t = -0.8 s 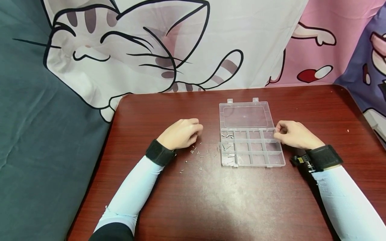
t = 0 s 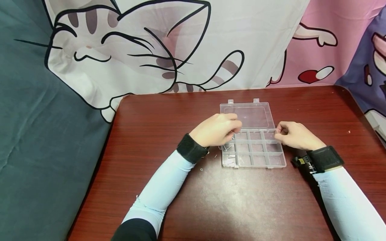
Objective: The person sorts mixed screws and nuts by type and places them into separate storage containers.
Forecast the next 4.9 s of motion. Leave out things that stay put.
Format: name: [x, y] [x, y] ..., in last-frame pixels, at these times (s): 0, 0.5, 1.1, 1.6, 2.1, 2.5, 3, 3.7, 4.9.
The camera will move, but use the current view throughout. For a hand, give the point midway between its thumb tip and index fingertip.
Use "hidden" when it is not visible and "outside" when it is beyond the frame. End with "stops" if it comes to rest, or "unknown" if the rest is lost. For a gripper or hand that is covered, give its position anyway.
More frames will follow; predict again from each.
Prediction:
left hand: [228, 131] [239, 138] [239, 136] [255, 145] [250, 141] [222, 134] [191, 143] [185, 152] [183, 153]

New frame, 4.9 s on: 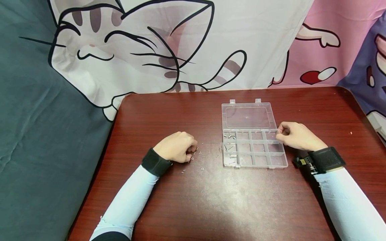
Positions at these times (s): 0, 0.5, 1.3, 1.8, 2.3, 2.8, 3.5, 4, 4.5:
left hand: [184, 153] [185, 155] [185, 147] [204, 140] [234, 140] [242, 142] [248, 144] [257, 147] [234, 143]

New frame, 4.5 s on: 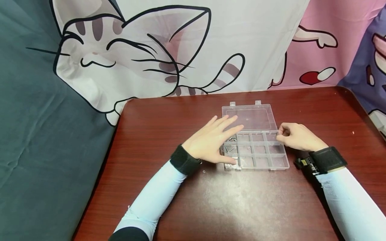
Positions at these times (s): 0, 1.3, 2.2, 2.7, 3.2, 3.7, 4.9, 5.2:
small silver nut: hidden [190, 165] hidden hidden hidden hidden [249, 150] [249, 150]
left hand: [235, 145] [183, 164] [190, 156] [214, 146] [239, 143] [246, 143] [261, 149] unknown

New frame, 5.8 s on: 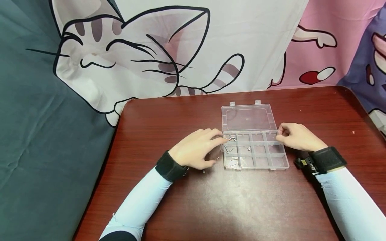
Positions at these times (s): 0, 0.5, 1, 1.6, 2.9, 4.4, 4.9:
small silver nut: [204, 172] [204, 172] [205, 172] [207, 171] hidden [243, 149] [243, 149]
left hand: [216, 152] [198, 170] [198, 172] [199, 171] [231, 144] [210, 149] [186, 163]

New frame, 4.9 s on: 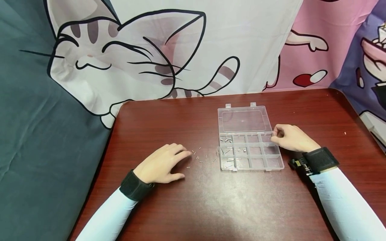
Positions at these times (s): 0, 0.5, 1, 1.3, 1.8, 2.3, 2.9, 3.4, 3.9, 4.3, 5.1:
small silver screw: [182, 175] [183, 175] [183, 175] [184, 173] [187, 168] [190, 165] [195, 159] hidden hidden hidden [236, 159]
left hand: [183, 165] [175, 177] [177, 176] [177, 174] [178, 171] [182, 166] [185, 161] [213, 153] [235, 154] [245, 159] [208, 139]

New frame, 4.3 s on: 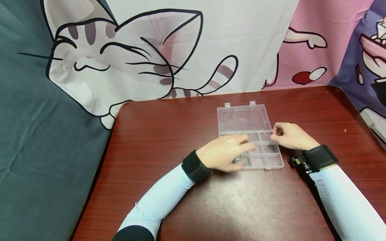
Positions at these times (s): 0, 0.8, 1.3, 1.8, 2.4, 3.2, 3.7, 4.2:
small silver screw: [197, 157] [197, 157] [197, 157] [197, 157] [198, 155] [214, 147] hidden hidden
left hand: [245, 157] [208, 138] [188, 146] [188, 153] [189, 151] [203, 145] [226, 149] [233, 151]

